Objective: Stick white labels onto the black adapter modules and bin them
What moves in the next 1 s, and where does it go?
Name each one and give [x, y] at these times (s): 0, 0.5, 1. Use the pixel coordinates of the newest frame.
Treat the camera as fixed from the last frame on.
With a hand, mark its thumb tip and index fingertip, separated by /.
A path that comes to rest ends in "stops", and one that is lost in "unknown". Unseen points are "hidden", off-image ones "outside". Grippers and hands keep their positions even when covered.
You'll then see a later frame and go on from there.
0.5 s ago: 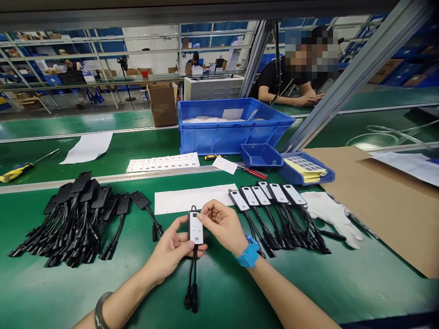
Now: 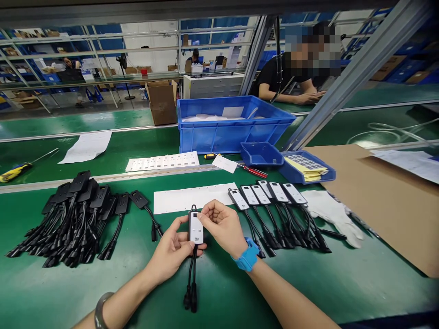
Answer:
black adapter module with white label and cables: [195, 236] [189, 234] [185, 234]
left hand: [198, 239]/[193, 220] [182, 220]/[188, 219] [188, 223]/[184, 220]
right hand: [198, 214]/[204, 217] [183, 231]/[183, 212] [187, 223]/[181, 204]

